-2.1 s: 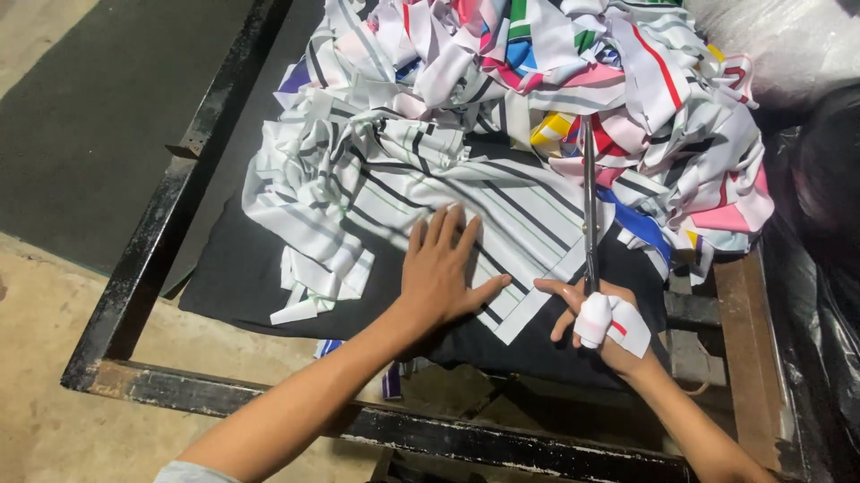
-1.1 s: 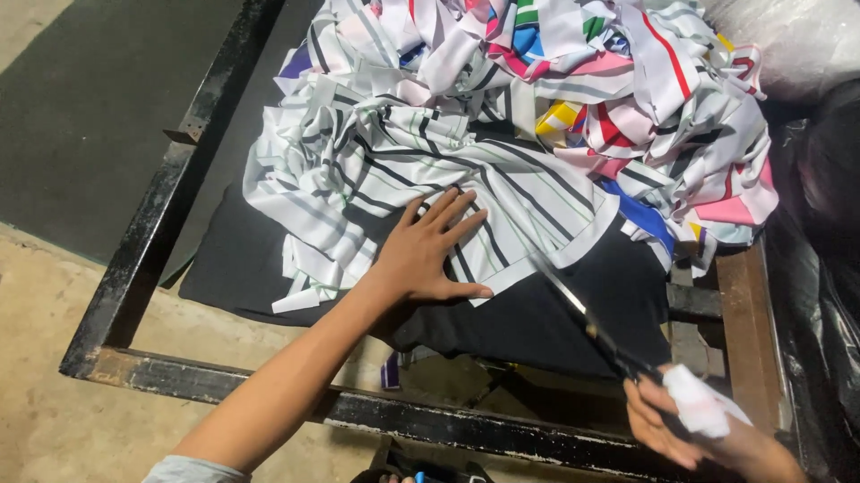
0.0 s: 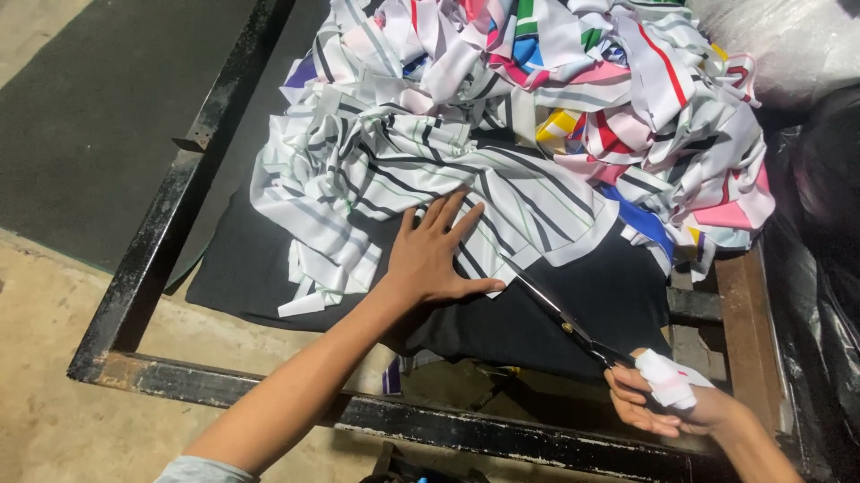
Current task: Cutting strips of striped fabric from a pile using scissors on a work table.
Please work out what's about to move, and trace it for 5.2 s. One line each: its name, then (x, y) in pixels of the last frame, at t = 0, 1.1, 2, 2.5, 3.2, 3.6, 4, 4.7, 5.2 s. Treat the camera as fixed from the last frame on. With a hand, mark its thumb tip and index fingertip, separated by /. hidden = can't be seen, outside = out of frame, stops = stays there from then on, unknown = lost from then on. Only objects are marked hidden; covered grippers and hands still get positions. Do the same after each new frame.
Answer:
large black tailor's scissors: (570, 329) (564, 327) (565, 329) (562, 327) (558, 324) (560, 323) (555, 319) (550, 316) (547, 311)
right hand: (616, 365)/(637, 403) (606, 366)/(629, 405) (595, 381)/(634, 433) (596, 376)/(629, 417) (588, 375)/(628, 415) (590, 373)/(633, 391) (582, 371)/(621, 383) (577, 366)/(617, 393) (572, 360)/(614, 385)

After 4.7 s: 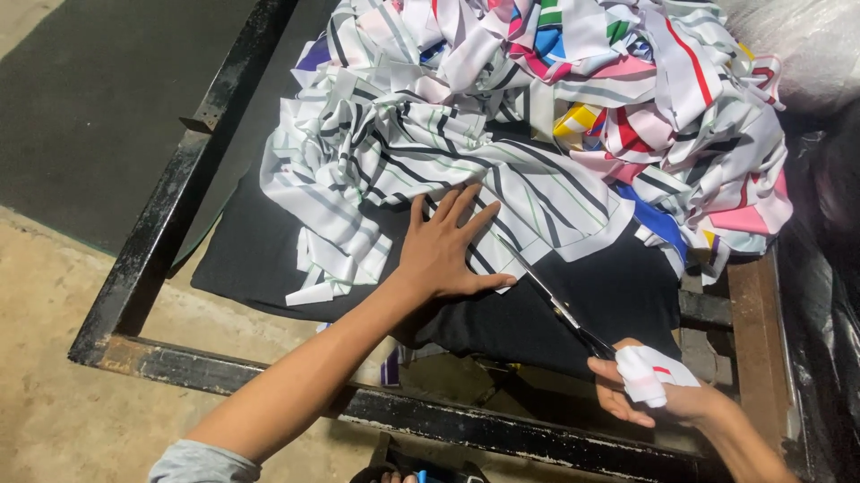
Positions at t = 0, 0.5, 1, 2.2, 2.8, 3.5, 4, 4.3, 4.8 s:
large black tailor's scissors: (563, 313) (559, 307) (555, 302) (550, 295) (660, 238) (602, 207) (607, 200) (604, 201) (629, 206)
white fabric piece with black stripes: (511, 199) (512, 199) (512, 197) (513, 198) (512, 206) (516, 209) (519, 195) (536, 192) (530, 198)
left hand: (512, 281)/(498, 202) (512, 281)/(499, 202) (512, 281)/(497, 202) (513, 283)/(495, 197) (540, 325)/(540, 246) (482, 188)/(452, 145) (496, 170)/(479, 118) (509, 229)/(520, 163) (505, 318)/(490, 232)
right hand: (589, 364)/(629, 393) (583, 357)/(626, 384) (579, 353)/(611, 376) (568, 353)/(617, 369) (652, 293)/(637, 321) (569, 257)/(580, 242) (573, 249)/(585, 247) (571, 247)/(585, 243) (584, 254)/(597, 240)

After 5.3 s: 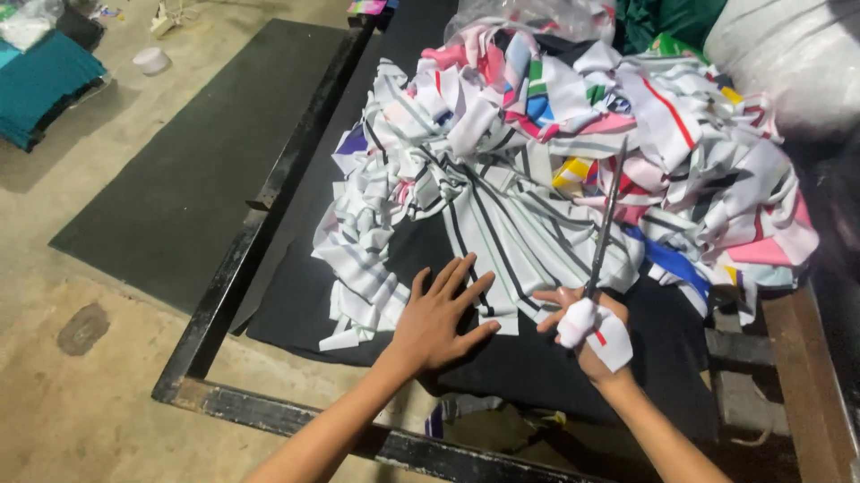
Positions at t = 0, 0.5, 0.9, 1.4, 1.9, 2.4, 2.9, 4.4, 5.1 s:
large black tailor's scissors: (602, 244) (597, 250) (578, 264) (566, 267) (607, 282) (579, 412) (573, 403) (563, 362) (567, 376)
left hand: (500, 328)/(492, 277) (497, 327)/(490, 278) (496, 323)/(489, 275) (497, 328)/(487, 275) (497, 335)/(489, 276) (503, 329)/(499, 320) (491, 321)/(496, 317) (501, 312)/(486, 273) (504, 320)/(475, 263)
right hand: (565, 288)/(533, 300) (561, 288)/(552, 315) (538, 301)/(544, 329) (541, 318)/(548, 344) (577, 334)/(581, 368) (563, 463)/outside (601, 469)/(612, 464) (560, 413)/(583, 466) (563, 446)/(618, 459)

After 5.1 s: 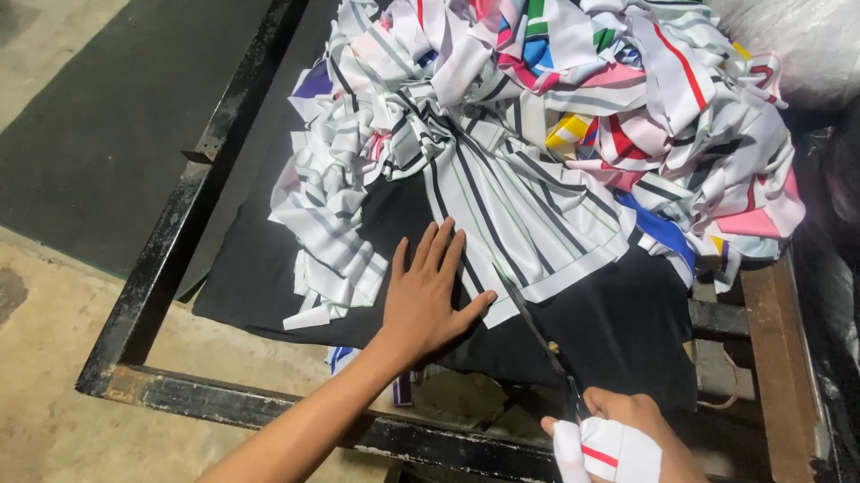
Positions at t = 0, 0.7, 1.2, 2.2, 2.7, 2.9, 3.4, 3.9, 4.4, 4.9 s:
large black tailor's scissors: (552, 349) (549, 344) (550, 343) (546, 337) (543, 335) (542, 337) (539, 332) (537, 331) (533, 325) (531, 320)
right hand: (548, 420)/(602, 431) (543, 418)/(597, 425) (541, 419)/(591, 428) (535, 406)/(597, 421) (528, 405)/(592, 418) (530, 405)/(591, 421) (525, 401)/(585, 419) (520, 398)/(578, 416) (517, 389)/(578, 409) (515, 381)/(573, 401)

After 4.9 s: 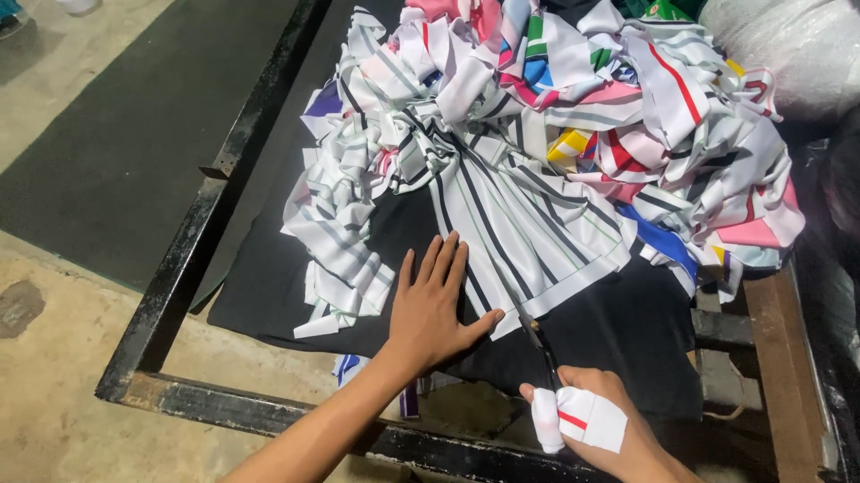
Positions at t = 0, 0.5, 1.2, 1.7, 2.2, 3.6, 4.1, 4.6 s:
large black tailor's scissors: (535, 329) (533, 324) (526, 316) (522, 308) (517, 298) (502, 276) (516, 295) (501, 282)
left hand: (501, 313)/(463, 242) (500, 313)/(464, 243) (500, 314)/(463, 243) (500, 314)/(463, 243) (499, 314)/(463, 243) (499, 314)/(465, 243) (493, 318)/(465, 274) (472, 278)/(441, 224)
right hand: (520, 389)/(577, 409) (519, 386)/(571, 405) (511, 378)/(570, 396) (507, 368)/(567, 385) (503, 359)/(562, 375) (484, 327)/(520, 351) (529, 347)/(568, 376) (508, 317)/(535, 353)

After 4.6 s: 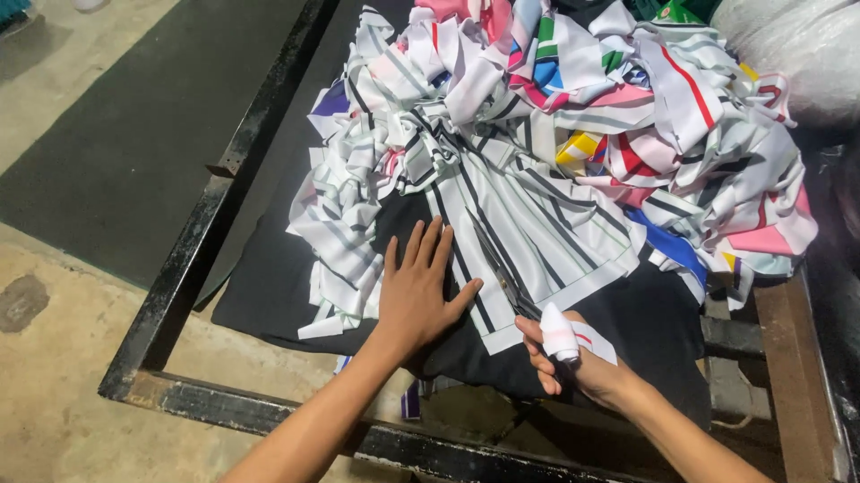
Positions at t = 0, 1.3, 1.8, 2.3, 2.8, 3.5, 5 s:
large black tailor's scissors: (508, 284) (497, 277) (503, 276) (503, 268) (502, 261) (499, 256) (514, 279)
left hand: (478, 280)/(448, 225) (493, 301)/(472, 236) (492, 300)/(472, 237) (493, 301)/(472, 237) (498, 304)/(470, 242) (494, 303)/(471, 242) (470, 278)/(471, 248)
right hand: (515, 320)/(541, 357) (482, 340)/(530, 362) (483, 334)/(535, 357) (486, 327)/(538, 344) (511, 332)/(525, 335) (506, 320)/(516, 321) (521, 341)/(543, 356)

